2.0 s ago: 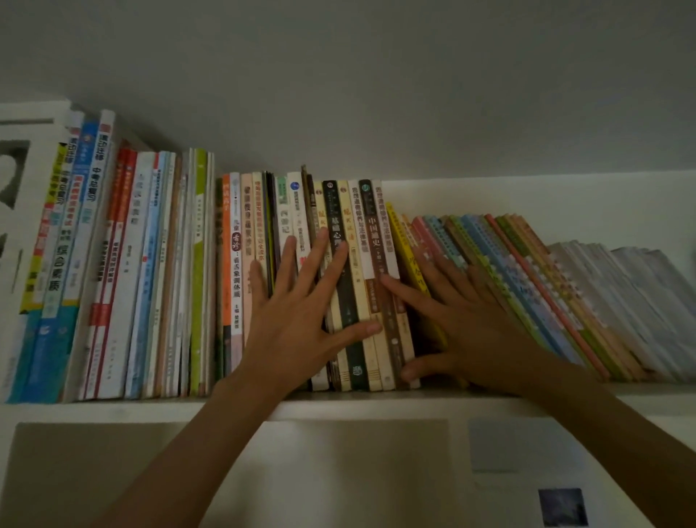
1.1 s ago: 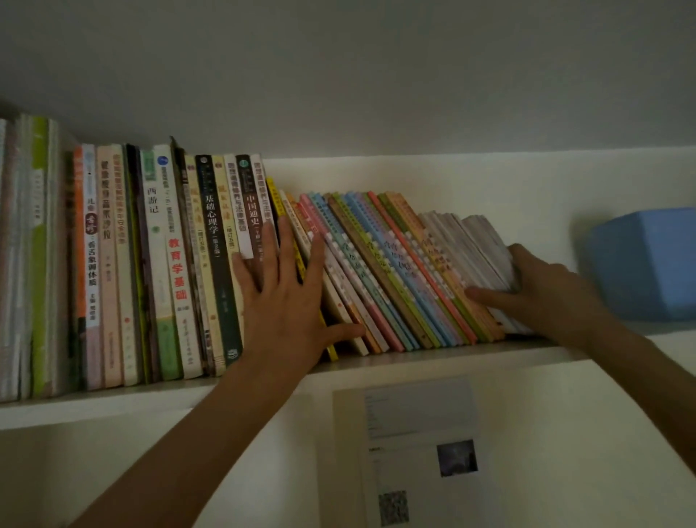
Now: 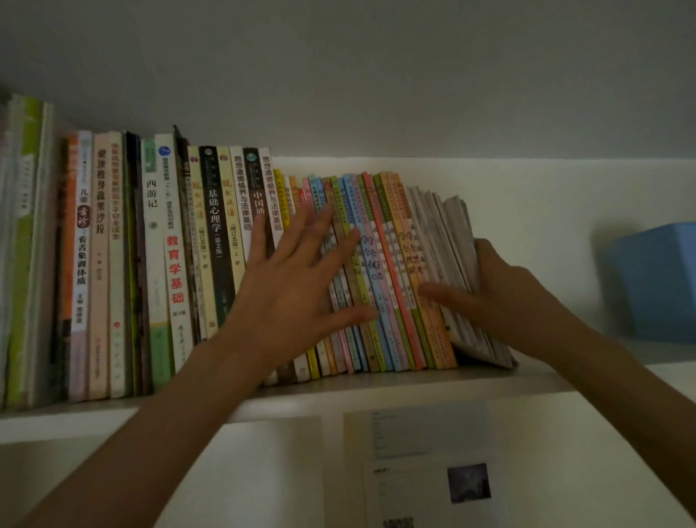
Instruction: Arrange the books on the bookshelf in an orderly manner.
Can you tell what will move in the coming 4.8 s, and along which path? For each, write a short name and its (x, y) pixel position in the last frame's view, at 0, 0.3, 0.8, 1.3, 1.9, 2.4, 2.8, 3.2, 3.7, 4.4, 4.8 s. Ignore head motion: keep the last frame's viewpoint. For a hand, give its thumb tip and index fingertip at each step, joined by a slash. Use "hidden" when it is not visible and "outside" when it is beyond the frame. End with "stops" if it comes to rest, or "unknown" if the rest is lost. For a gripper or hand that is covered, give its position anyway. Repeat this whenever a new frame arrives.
left hand: (381, 308)/(355, 220) (372, 332)/(345, 243) (414, 242)/(369, 154) (411, 248)/(365, 166) (370, 322)/(336, 231) (317, 340)/(277, 265) (309, 319)/(268, 266) (291, 330)/(265, 250) (297, 357)/(252, 239) (206, 352)/(188, 276) (160, 336)/(155, 258)
right hand: (423, 289)/(446, 247) (418, 323)/(461, 205) (461, 339)/(467, 223) (452, 282)/(484, 183) (382, 348)/(369, 280) (330, 351)/(349, 272) (294, 325)/(305, 231) (293, 322)/(302, 228) (288, 326)/(292, 202) (196, 345)/(226, 247) (172, 324)/(215, 257)

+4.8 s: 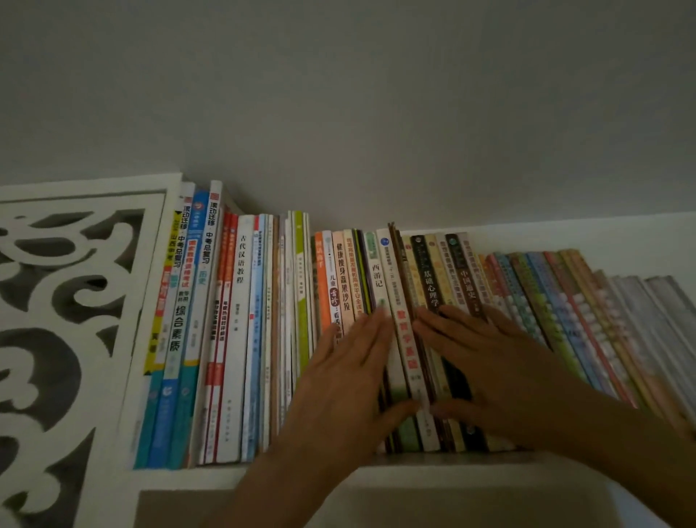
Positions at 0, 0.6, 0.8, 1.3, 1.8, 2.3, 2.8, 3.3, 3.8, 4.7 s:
white and teal history workbook: (199, 318) (199, 318) (199, 318) (199, 318) (199, 318) (199, 318) (199, 318) (199, 318) (199, 318) (171, 279)
left hand: (413, 398)/(378, 327) (378, 383)/(360, 317) (379, 385)/(359, 319) (377, 307)/(379, 287) (402, 303)/(395, 272) (387, 343)/(352, 280) (337, 349)/(314, 296) (251, 340)/(220, 274) (204, 349)/(190, 300) (197, 326)/(193, 285)
right hand: (419, 387)/(424, 325) (392, 299)/(393, 244) (388, 292)/(390, 245) (406, 244)/(382, 218) (415, 237)/(383, 214) (389, 302)/(392, 246) (338, 260)/(346, 214) (291, 241)/(295, 207) (250, 215)/(268, 215) (199, 174)/(193, 129)

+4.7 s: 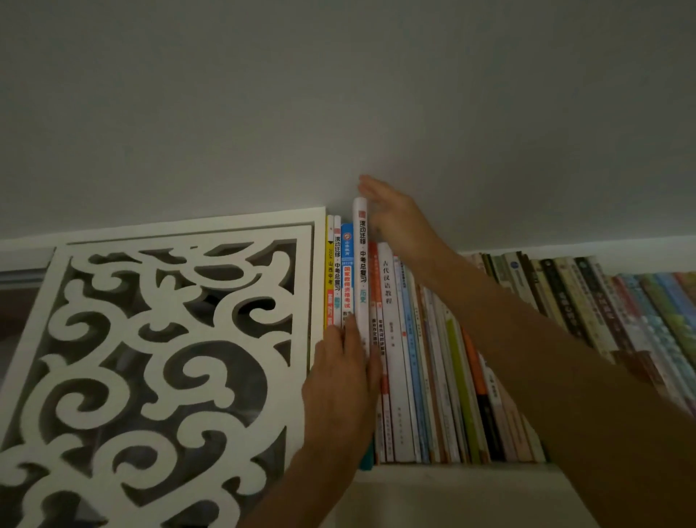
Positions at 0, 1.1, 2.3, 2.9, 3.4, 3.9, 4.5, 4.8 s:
white and teal history workbook: (362, 305) (339, 315) (275, 351) (341, 328) (358, 321) (348, 320) (350, 318) (355, 314)
thick blue textbook: (348, 288) hidden (369, 328) (383, 324) (374, 326) (379, 333) stops
left hand: (386, 345)/(361, 308) (318, 342)/(304, 288) (237, 381)/(226, 322) (318, 337)/(305, 288) (358, 343)/(328, 283) (356, 349)/(331, 311) (363, 335)/(345, 327) (358, 331)/(347, 330)
right hand: (366, 213)/(357, 175) (372, 347)/(370, 300) (363, 354)/(362, 317) (375, 347)/(377, 309) (356, 338)/(360, 282) (365, 343)/(372, 287) (374, 354)/(378, 293) (379, 355)/(376, 297)

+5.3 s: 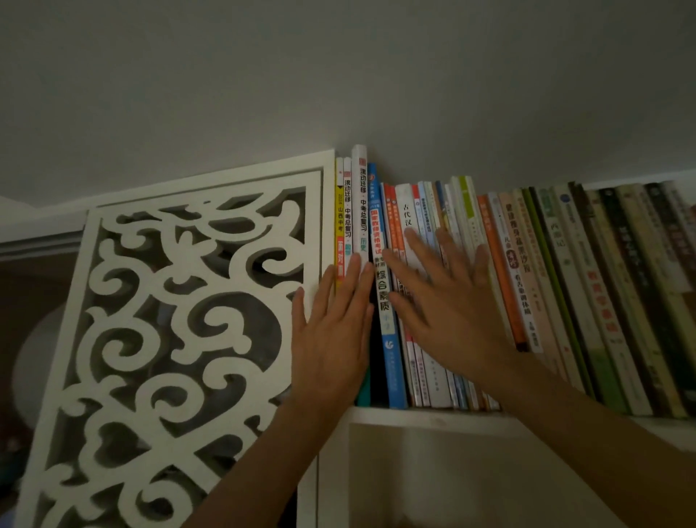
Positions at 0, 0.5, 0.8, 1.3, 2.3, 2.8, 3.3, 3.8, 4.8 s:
left hand: (373, 304)/(364, 265) (368, 310)/(364, 260) (362, 310)/(357, 257) (352, 334)/(340, 279) (385, 354)/(367, 300) (499, 385)/(469, 309) (584, 376)/(546, 299) (636, 371)/(554, 288) outside
right hand: (390, 290)/(387, 243) (363, 172)/(364, 140) (343, 179)/(340, 159) (349, 192)/(359, 151) (414, 383)/(429, 286) (531, 379)/(517, 284) (613, 363)/(585, 269) (664, 378)/(635, 281) outside

